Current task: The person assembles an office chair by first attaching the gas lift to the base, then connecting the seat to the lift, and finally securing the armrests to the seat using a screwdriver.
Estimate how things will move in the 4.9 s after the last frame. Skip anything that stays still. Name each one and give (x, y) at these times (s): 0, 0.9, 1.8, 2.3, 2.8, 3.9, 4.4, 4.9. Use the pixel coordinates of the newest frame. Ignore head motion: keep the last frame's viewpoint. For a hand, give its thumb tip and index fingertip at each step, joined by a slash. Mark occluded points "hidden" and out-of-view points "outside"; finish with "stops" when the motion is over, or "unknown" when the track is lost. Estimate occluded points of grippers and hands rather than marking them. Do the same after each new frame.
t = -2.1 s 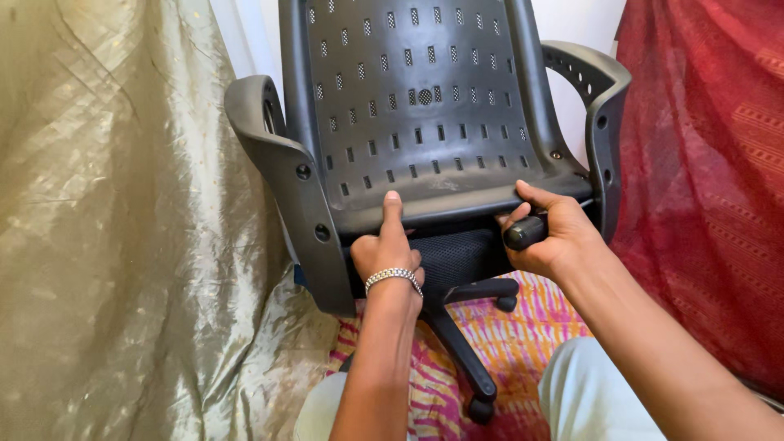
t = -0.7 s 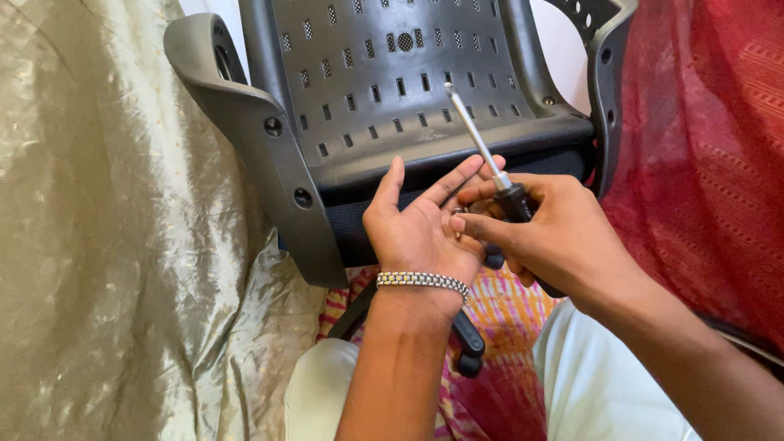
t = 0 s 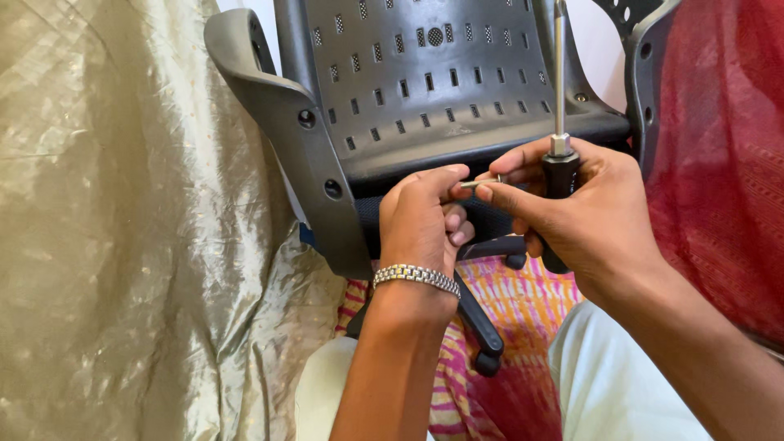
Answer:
black office chair: (443, 123) (435, 123) (418, 141) (430, 135) (416, 126) (437, 124) stops
black-handled screwdriver: (560, 149) (405, 107) (484, 123) (535, 153) (459, 106) (382, 97) (386, 99) (394, 91)
silver screw: (480, 183) (385, 128) (440, 143) (474, 156) (381, 129) (344, 127) stops
left hand: (456, 164)/(455, 170) (217, 114)/(276, 163) (248, 148)/(311, 180) (373, 140)/(333, 120) (342, 148)/(342, 132) (339, 159)/(343, 134) (338, 154)/(342, 129) (323, 131)/(346, 119)
right hand: (489, 186)/(499, 172) (386, 130)/(408, 118) (442, 145)/(459, 145) (477, 161)/(496, 164) (391, 141)/(395, 138) (346, 125)/(352, 113) (348, 131)/(356, 132) (343, 127)/(360, 118)

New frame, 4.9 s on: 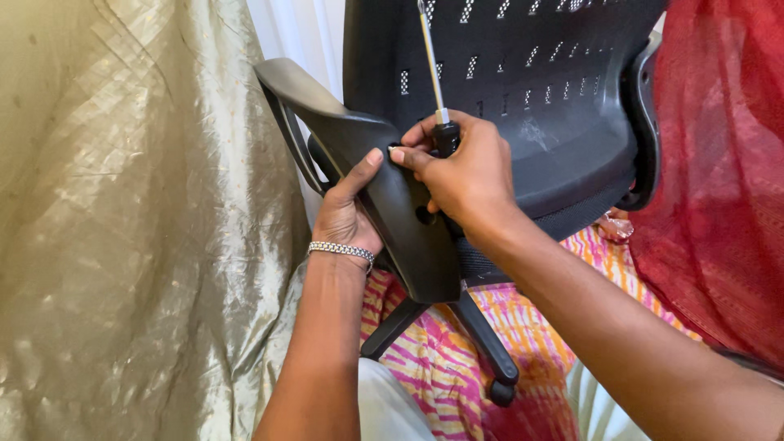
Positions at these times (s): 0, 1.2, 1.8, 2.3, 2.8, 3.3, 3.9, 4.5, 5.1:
black office chair: (475, 147) (467, 148) (465, 148) (456, 142) (456, 140) (456, 135) stops
black-handled screwdriver: (443, 120) (492, 201) (487, 199) (497, 175) (489, 181) (486, 185) (493, 190) (497, 196) (513, 185)
silver screw: (392, 149) (406, 147) (407, 145) (404, 138) (404, 140) (404, 135) (407, 136) (416, 131) (420, 132)
left hand: (376, 155)/(393, 146) (391, 153)/(394, 148) (390, 152)/(398, 147) (390, 151)/(393, 138) (390, 149)/(397, 140) (389, 157)/(392, 136) (392, 162)/(392, 137) (400, 161)/(398, 134) (401, 161)/(401, 135)
right hand: (397, 151)/(411, 144) (512, 231)/(507, 186) (505, 218)/(506, 181) (518, 202)/(513, 162) (520, 224)/(530, 174) (522, 210)/(521, 211) (518, 197)/(517, 205) (489, 237)/(543, 189) (532, 234)/(570, 166)

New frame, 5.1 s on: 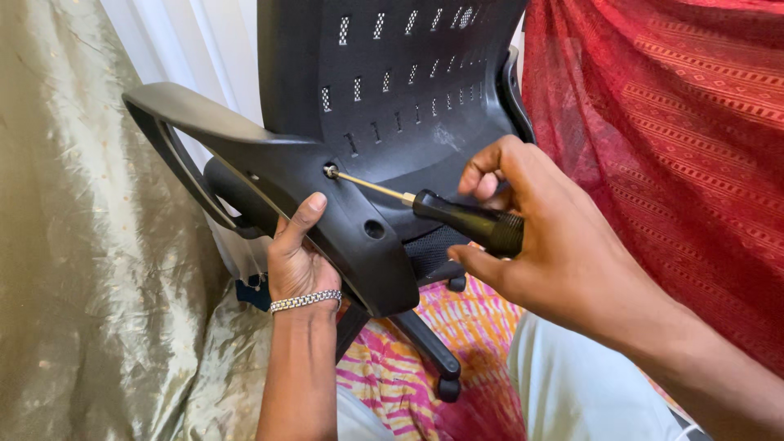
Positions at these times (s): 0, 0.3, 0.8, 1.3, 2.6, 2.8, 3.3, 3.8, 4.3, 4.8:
black-handled screwdriver: (424, 203) (423, 211) (428, 198) (434, 182) (432, 182) (436, 185) (434, 184) (434, 202) (440, 195) (439, 195)
silver screw: (331, 170) (332, 172) (326, 173) (329, 170) (337, 174) (340, 173) (337, 175) (343, 172) (349, 172) (351, 173)
left hand: (319, 201)/(314, 176) (322, 203)/(317, 178) (318, 204)/(313, 178) (317, 201)/(312, 175) (327, 200)/(322, 176) (327, 199)/(323, 176) (328, 203)/(324, 175) (335, 200)/(329, 177) (339, 201)/(333, 176) (342, 202)/(334, 179)
right hand: (451, 243)/(466, 176) (459, 208)/(459, 198) (459, 210)/(472, 188) (467, 203)/(494, 160) (468, 205)/(483, 164) (468, 177)/(480, 185) (467, 199)/(487, 173) (452, 224)/(471, 184) (467, 218)/(476, 184) (469, 232)/(479, 186)

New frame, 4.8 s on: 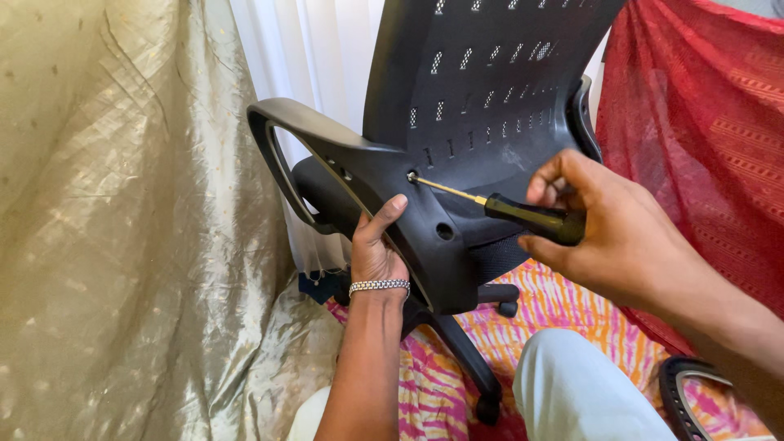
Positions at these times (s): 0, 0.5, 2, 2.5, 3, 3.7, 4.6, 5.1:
black-handled screwdriver: (497, 206) (495, 203) (501, 186) (497, 193) (492, 196) (485, 218) stops
right hand: (521, 244)/(537, 202) (525, 218)/(530, 207) (534, 213)/(564, 168) (545, 204)/(556, 196) (539, 198)/(556, 226) (512, 207)/(511, 244) (493, 256)/(508, 216) (488, 241)/(521, 210)

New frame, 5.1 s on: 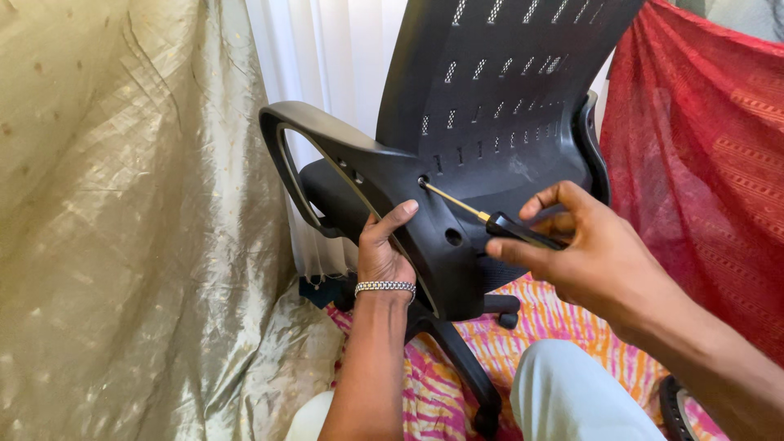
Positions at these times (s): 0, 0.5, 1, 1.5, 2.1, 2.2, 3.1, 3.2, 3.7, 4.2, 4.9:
right hand: (500, 251)/(533, 221) (512, 223)/(508, 228) (518, 228)/(526, 212) (524, 241)/(532, 213) (510, 264)/(521, 232) (523, 244)/(533, 215) (528, 233)/(533, 203) (518, 230)/(526, 215) (528, 241)/(536, 208) (512, 231)/(516, 228) (524, 225)/(542, 216)

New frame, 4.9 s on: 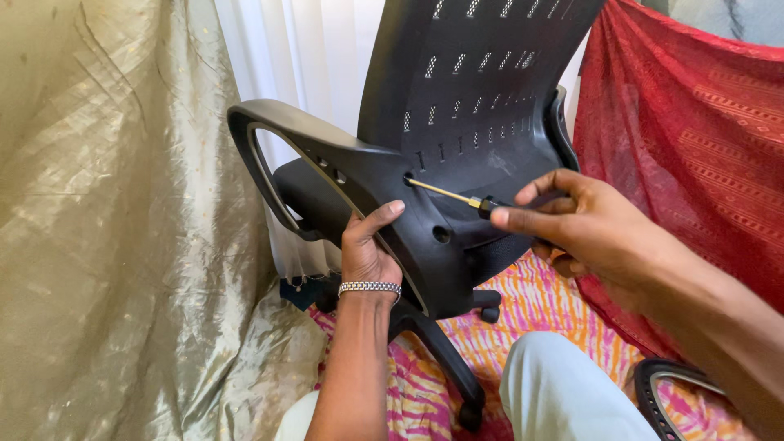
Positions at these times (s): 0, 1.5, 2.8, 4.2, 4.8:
black-handled screwdriver: (489, 208) (505, 190) (513, 192) (505, 187) (433, 212)
left hand: (398, 208)/(388, 183) (402, 212)/(391, 186) (410, 211)/(398, 181) (400, 210)/(389, 183) (344, 196)/(351, 187)
right hand: (504, 220)/(521, 209) (561, 209)/(602, 173) (555, 177)/(596, 140) (542, 215)/(587, 175) (470, 207)/(484, 213)

